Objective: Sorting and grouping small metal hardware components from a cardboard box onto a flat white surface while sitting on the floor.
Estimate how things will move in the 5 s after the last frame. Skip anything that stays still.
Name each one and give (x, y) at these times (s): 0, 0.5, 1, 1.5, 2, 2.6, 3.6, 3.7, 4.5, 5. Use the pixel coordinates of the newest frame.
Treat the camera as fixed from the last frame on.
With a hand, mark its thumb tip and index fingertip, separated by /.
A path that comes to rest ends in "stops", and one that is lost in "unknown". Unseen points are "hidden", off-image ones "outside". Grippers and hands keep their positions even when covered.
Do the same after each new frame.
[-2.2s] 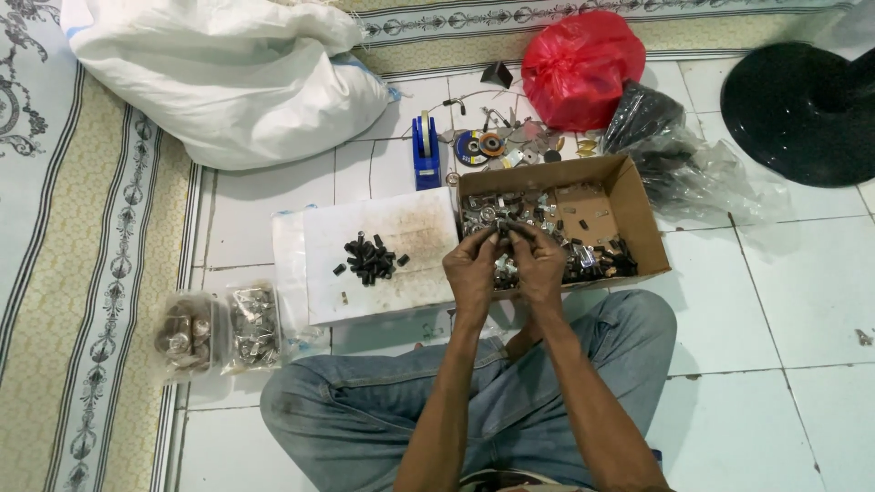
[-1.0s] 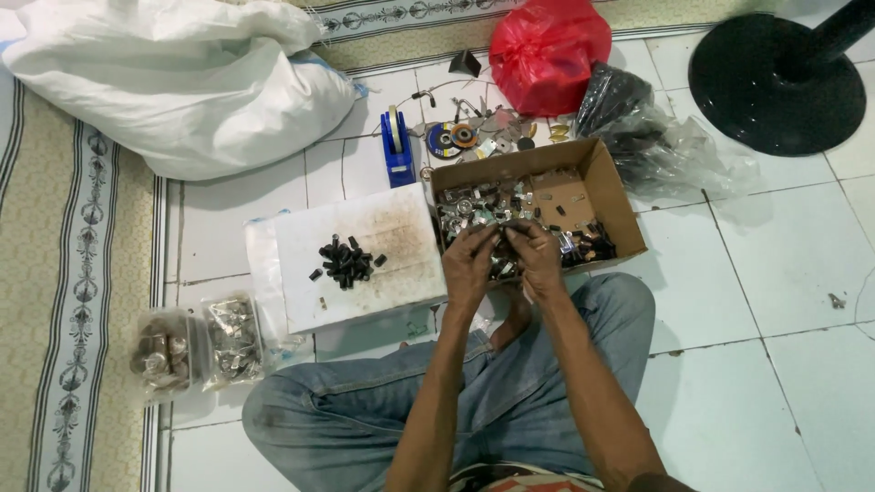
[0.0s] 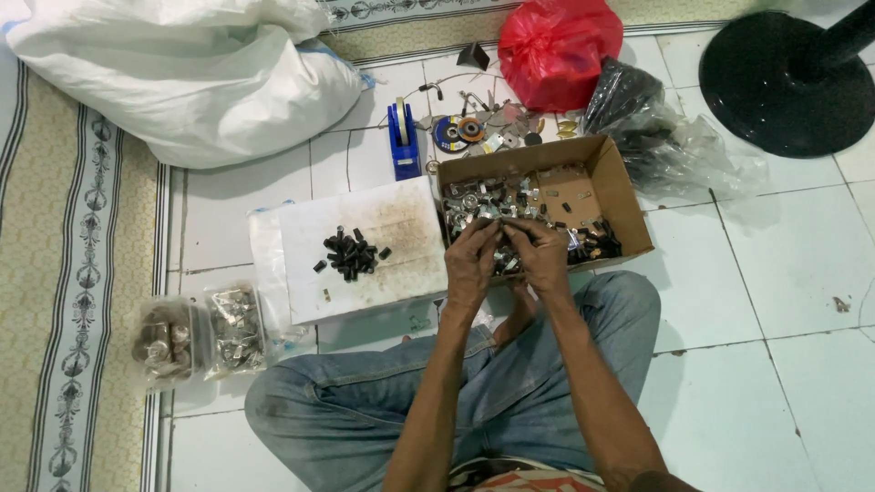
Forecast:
small black plastic sleeve: (499, 221) (494, 224) (488, 224) (485, 225) (484, 228) (478, 236) hidden hidden hidden hidden
left hand: (500, 233)/(502, 221) (494, 237)/(495, 224) (484, 233)/(486, 222) (485, 236)/(483, 223) (482, 240)/(483, 227) (473, 252)/(479, 236) (472, 273)/(473, 242) (471, 257)/(471, 241) (474, 270)/(470, 252) (486, 248)/(475, 232)
right hand: (505, 229)/(500, 225) (503, 231)/(495, 223) (498, 232)/(483, 225) (497, 230)/(482, 223) (494, 234)/(481, 226) (489, 244)/(478, 230) (530, 227)/(525, 217) (531, 230)/(525, 221) (519, 219)/(521, 211) (491, 245)/(490, 233)

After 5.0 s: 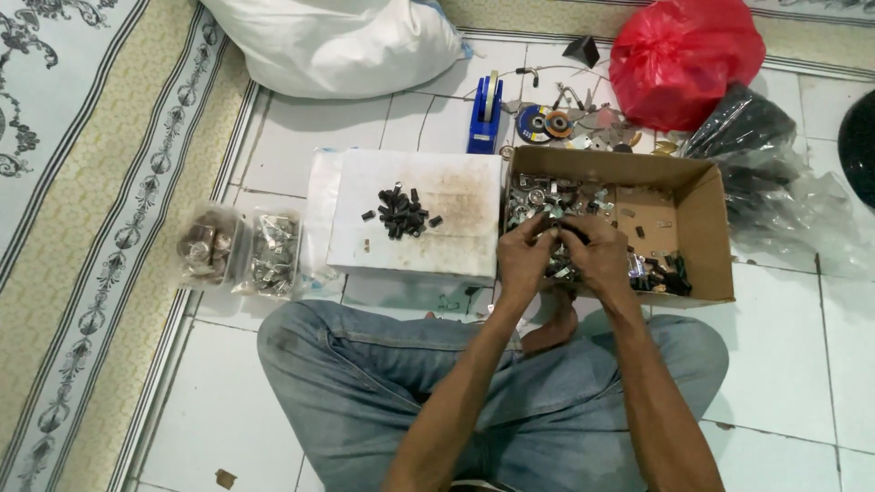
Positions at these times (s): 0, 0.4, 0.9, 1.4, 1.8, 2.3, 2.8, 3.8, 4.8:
small black plastic sleeve: (554, 224) (527, 232) (509, 253) (503, 279) (501, 286) (492, 295) (489, 291) (493, 284) (397, 201)
left hand: (554, 234)/(546, 216) (519, 234)/(519, 228) (499, 259)/(494, 245) (490, 286)/(494, 272) (491, 300)/(489, 280) (486, 303)/(490, 285) (490, 300)/(489, 289) (489, 289)/(492, 280) (404, 210)/(397, 199)
right hand: (559, 233)/(563, 220) (556, 245)/(549, 224) (544, 256)/(549, 251) (527, 285)/(532, 279) (517, 294)/(521, 285) (511, 298)/(501, 298) (498, 289)/(489, 291) (509, 284)/(502, 277) (608, 236)/(607, 225)

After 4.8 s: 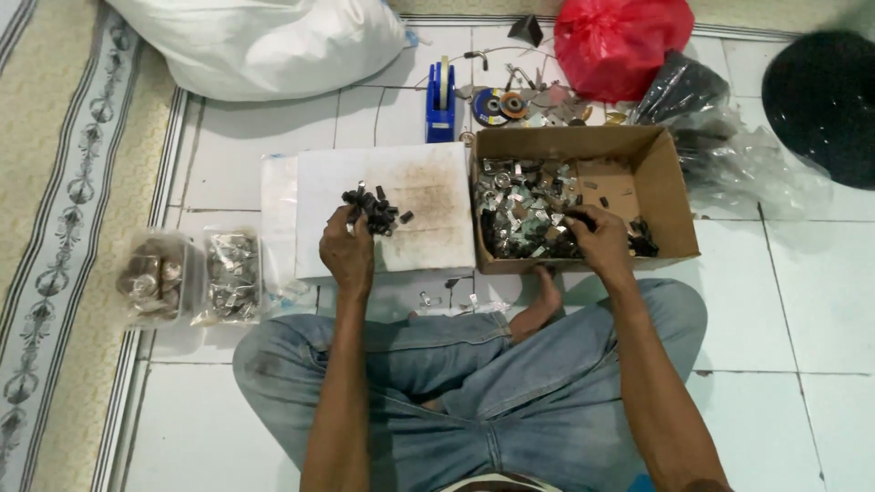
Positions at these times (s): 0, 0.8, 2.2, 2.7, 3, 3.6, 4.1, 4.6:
left hand: (364, 220)/(356, 209) (507, 239)/(512, 234) (506, 240)/(512, 229) (503, 250)/(511, 233) (502, 251)/(507, 236) (501, 248)/(505, 239) (505, 253)/(511, 240) (503, 249)/(509, 249)
right hand: (570, 220)/(568, 211) (534, 237)/(541, 230) (544, 233)/(537, 225) (537, 240)/(539, 236) (531, 230)/(531, 231) (529, 225)/(526, 218) (585, 208)/(583, 204) (565, 218)/(566, 216)

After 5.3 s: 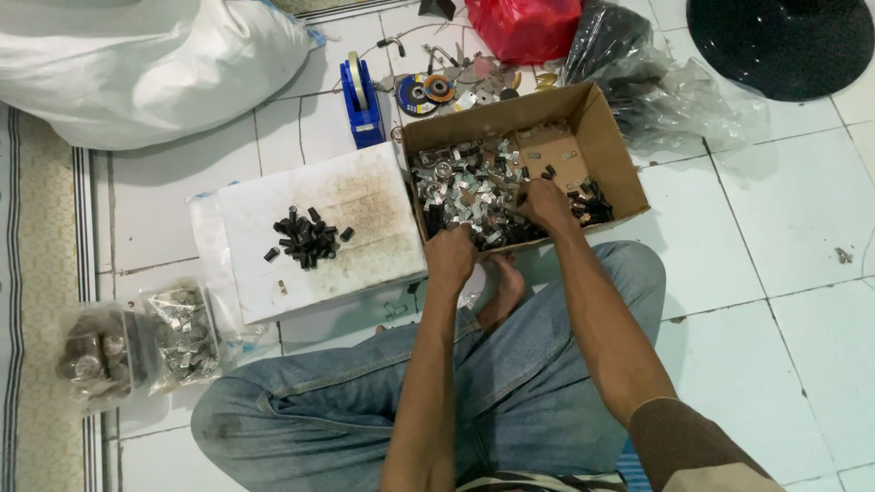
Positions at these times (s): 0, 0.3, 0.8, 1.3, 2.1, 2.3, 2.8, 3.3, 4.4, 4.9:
small black plastic sleeve: hidden hidden hidden hidden hidden hidden (450, 197) (457, 218) (285, 211) (266, 227)
left hand: (462, 242)/(467, 239) (461, 241)/(465, 241) (461, 242)/(465, 234) (457, 240)/(462, 228) (463, 246)/(465, 248) (466, 245)/(466, 246) (458, 241)/(446, 206) (453, 222)/(448, 214) (283, 223)/(267, 203) (265, 236)/(255, 218)
right hand: (522, 202)/(527, 194) (513, 229)/(515, 214) (510, 217)/(504, 204) (516, 210)/(515, 207) (456, 207)/(448, 199) (442, 211)/(438, 205) (453, 201)/(452, 193) (461, 231)/(456, 216) (300, 211)/(295, 198) (317, 221)/(319, 209)

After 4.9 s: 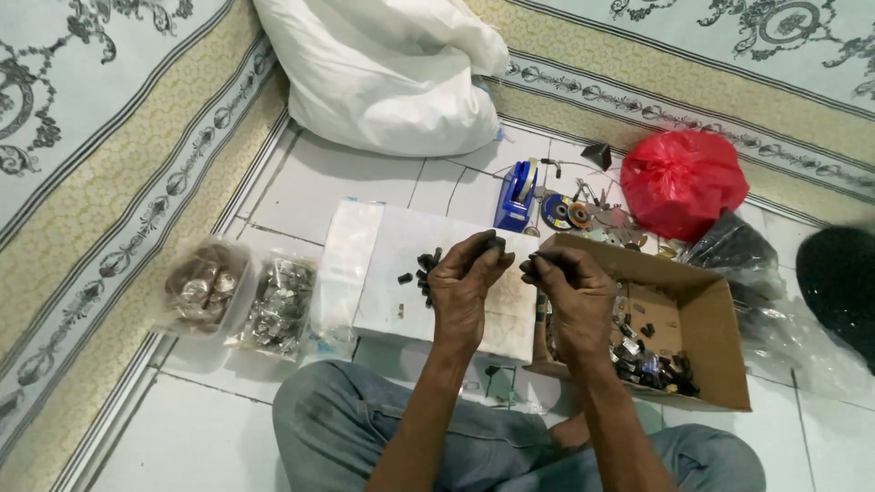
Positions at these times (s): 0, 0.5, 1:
small black plastic sleeve: (498, 246) (512, 270) (506, 261)
left hand: (496, 252)/(490, 235) (498, 270)/(496, 263) (502, 275)/(496, 254)
right hand: (540, 262)/(542, 254) (526, 272)/(532, 264) (522, 279)/(523, 267)

